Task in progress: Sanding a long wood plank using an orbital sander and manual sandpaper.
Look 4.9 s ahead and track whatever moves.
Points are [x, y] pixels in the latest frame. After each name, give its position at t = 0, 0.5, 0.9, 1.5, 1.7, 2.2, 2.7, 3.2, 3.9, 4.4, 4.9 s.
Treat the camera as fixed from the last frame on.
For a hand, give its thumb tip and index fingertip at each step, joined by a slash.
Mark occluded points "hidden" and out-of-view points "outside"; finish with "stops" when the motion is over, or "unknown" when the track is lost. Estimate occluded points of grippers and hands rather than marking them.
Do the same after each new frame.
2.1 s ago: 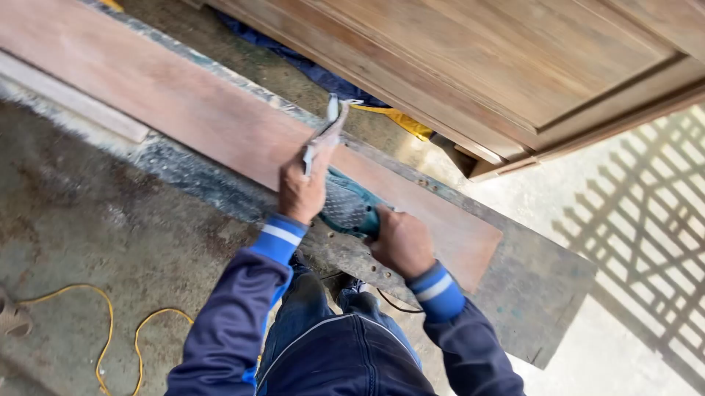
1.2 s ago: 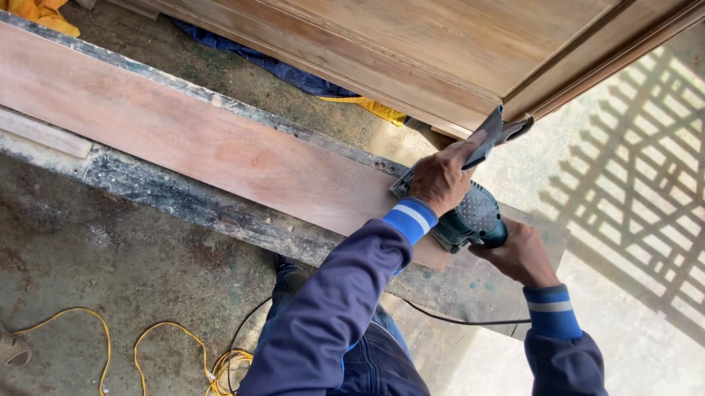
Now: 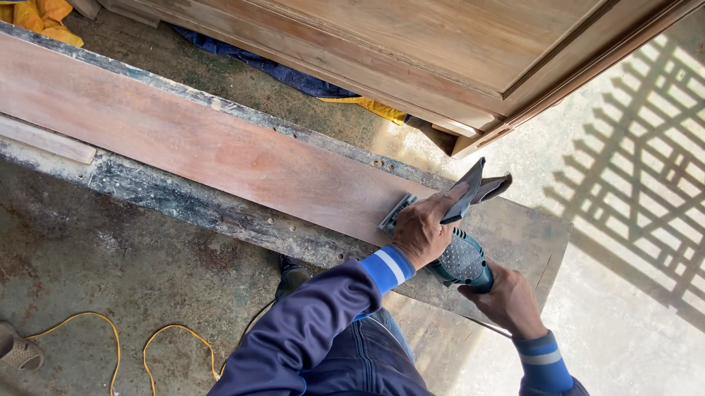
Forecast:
teal orbital sander: [452, 253] [473, 212] [459, 214] [337, 186] [295, 175] [213, 145] [144, 121] [197, 139] [411, 207] [395, 212] [283, 187]
light blue folded sandpaper: [465, 191] [495, 139] [471, 144] [310, 106] [255, 94] [175, 61] [94, 33] [166, 51] [434, 150] [407, 149] [270, 115]
brown folded sandpaper: [491, 188] [524, 132] [498, 136] [328, 90] [269, 77] [194, 48] [112, 20] [186, 38] [465, 150] [436, 146] [291, 107]
left hand: [453, 214]/[463, 183] [481, 167]/[492, 130] [460, 170]/[467, 137] [315, 124]/[312, 103] [260, 110]/[255, 90] [185, 93]/[167, 63] [110, 67]/[88, 35] [172, 77]/[160, 50] [417, 166]/[428, 147] [397, 179]/[399, 149] [271, 145]/[260, 114]
right hand: [461, 292]/[468, 267] [484, 249]/[494, 237] [474, 253]/[483, 237] [361, 215]/[369, 189] [318, 204]/[326, 178] [230, 172]/[245, 161] [163, 147]/[176, 133] [212, 167]/[223, 153] [431, 238]/[442, 227] [414, 240]/[423, 224] [303, 212]/[312, 191]

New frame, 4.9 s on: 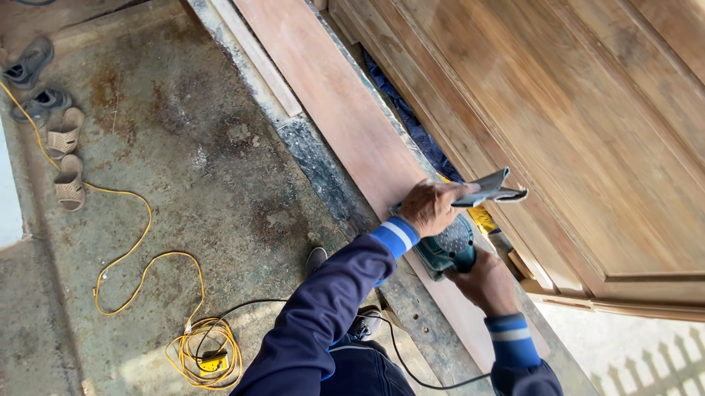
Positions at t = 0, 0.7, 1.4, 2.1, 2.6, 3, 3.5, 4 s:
teal orbital sander: [445, 242] [375, 138] [408, 196] [497, 301] [451, 217] [447, 220] [518, 310] [465, 272]
light blue folded sandpaper: [484, 188] [400, 72] [434, 137] [549, 259] [490, 157] [496, 162] [585, 280] [518, 225]
brown folded sandpaper: [508, 195] [423, 71] [460, 138] [585, 274] [519, 162] [523, 171] [620, 299] [549, 237]
left hand: [463, 207]/[478, 183] [386, 94]/[395, 73] [413, 155]/[426, 135] [522, 271]/[541, 254] [473, 178]/[480, 161] [479, 179]/[488, 160] [555, 284]/[573, 275] [492, 243]/[511, 221]
right hand: [446, 271]/[460, 258] [377, 167]/[393, 155] [408, 226]/[423, 213] [496, 336]/[509, 328] [453, 247]/[464, 240] [441, 245]/[455, 242] [507, 341]/[519, 344] [462, 299]/[478, 292]

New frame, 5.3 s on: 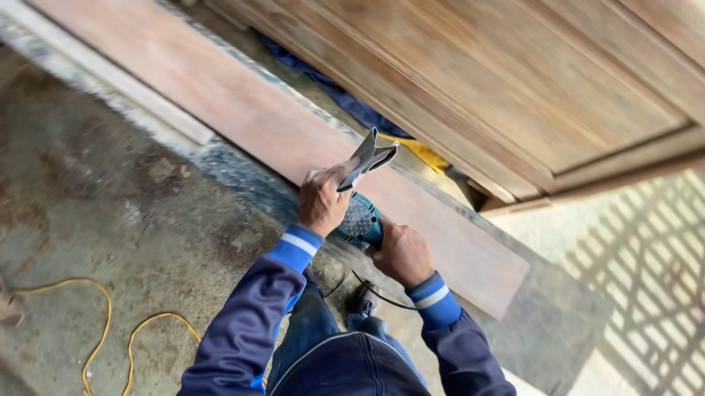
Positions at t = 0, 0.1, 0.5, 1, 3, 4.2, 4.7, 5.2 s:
teal orbital sander: [357, 221] [397, 236] [480, 280] [505, 298] hidden hidden hidden hidden
light blue folded sandpaper: [359, 160] [406, 177] [521, 229] [537, 244] outside hidden [189, 94] [251, 127]
brown folded sandpaper: [381, 158] [429, 178] [551, 239] [558, 241] outside [355, 238] [307, 190] [307, 190]
left hand: [353, 179]/[358, 160] [396, 199]/[405, 176] [495, 249]/[517, 227] [523, 254]/[532, 238] outside [298, 234]/[291, 204] [187, 110]/[191, 76] [261, 154]/[260, 117]
right hand: [368, 251]/[377, 229] [405, 266]/[415, 240] [489, 313]/[503, 292] [519, 336]/[530, 315] outside [356, 266]/[354, 245] [301, 205]/[304, 185] [301, 205]/[311, 187]

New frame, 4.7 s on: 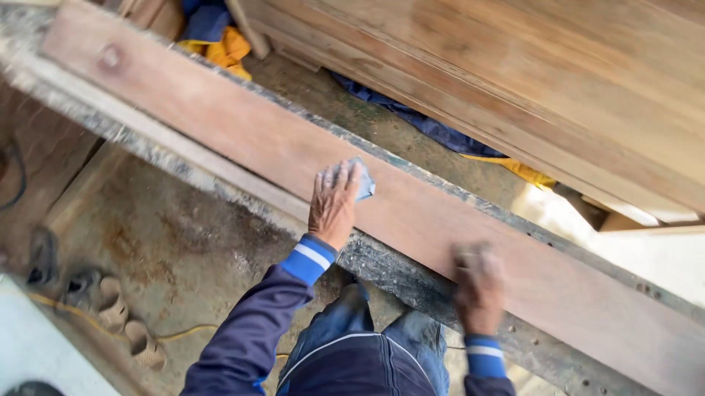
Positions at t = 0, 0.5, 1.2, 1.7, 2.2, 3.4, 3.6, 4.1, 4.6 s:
light blue folded sandpaper: [356, 181] [399, 198] [356, 177] [368, 185] hidden [373, 184] [373, 181] [370, 181] [390, 178]
brown folded sandpaper: [474, 262] [471, 261] [571, 265] [595, 285] [598, 287] [560, 250] [640, 284] [615, 275] [658, 350]
left hand: [353, 197]/[358, 166] [410, 223]/[410, 188] [378, 196]/[368, 172] [390, 195]/[370, 177] unknown
right hand: [467, 276]/[471, 258] [467, 276]/[478, 258] [547, 277]/[568, 263] [573, 297]/[597, 284] [583, 299]/[606, 283] [573, 274]/[568, 253] [624, 291]/[615, 272] [604, 284]/[600, 267] [631, 351]/[645, 335]

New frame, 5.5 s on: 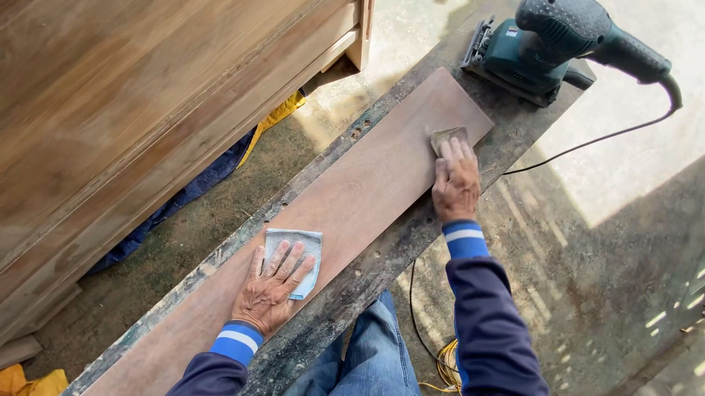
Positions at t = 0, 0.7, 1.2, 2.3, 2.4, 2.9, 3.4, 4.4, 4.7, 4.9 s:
light blue folded sandpaper: [293, 262] [288, 257] [286, 258] [300, 253] [285, 258] [283, 264] [286, 266] [321, 222] [280, 263] [283, 264]
brown folded sandpaper: [449, 144] [376, 205] [443, 169] [381, 180] [328, 228] [310, 221] [323, 228] [422, 144] [358, 165] [434, 93]
left hand: [307, 289]/[312, 256] [300, 284]/[308, 252] [300, 286]/[306, 252] [306, 278]/[313, 246] [295, 289]/[305, 257] [288, 289]/[303, 263] [291, 293]/[304, 265] [326, 243]/[339, 213] [298, 294]/[296, 257] [300, 294]/[298, 258]
right hand: [434, 165]/[439, 147] [374, 224]/[378, 202] [423, 180]/[448, 159] [377, 198]/[376, 189] [336, 244]/[327, 226] [323, 240]/[314, 217] [331, 250]/[322, 230] [407, 169]/[409, 149] [370, 186]/[357, 172] [409, 126]/[410, 106]

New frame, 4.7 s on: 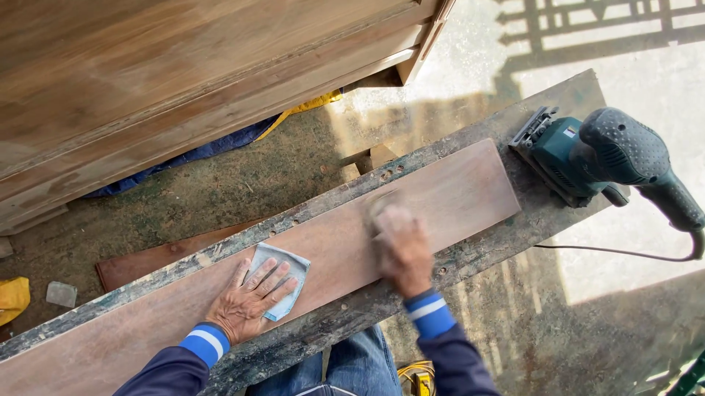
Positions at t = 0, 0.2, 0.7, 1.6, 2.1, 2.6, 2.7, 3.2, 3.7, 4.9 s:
light blue folded sandpaper: [278, 280] [280, 283] [275, 288] [469, 170] [475, 195] [494, 203] [496, 203] [460, 163] [223, 306] [172, 331]
brown folded sandpaper: [386, 211] [484, 168] [489, 163] [513, 192] [519, 200] [529, 221] [535, 224] [529, 217] [406, 202] [221, 304]
left hand: [285, 317]/[295, 281] [287, 318]/[297, 282] [283, 321]/[293, 286] [451, 204]/[483, 175] [456, 229]/[486, 203] [469, 233]/[506, 212] [468, 235]/[507, 212] [444, 199]/[476, 168] [230, 334]/[245, 303] [182, 367]/[189, 332]
right hand: [390, 236]/[382, 219] [448, 189]/[456, 171] [460, 183]/[467, 167] [495, 211]/[501, 194] [501, 213]/[507, 199] [537, 236]/[530, 222] [544, 243]/[537, 228] [531, 238]/[532, 222] [386, 228]/[401, 200] [240, 319]/[230, 296]

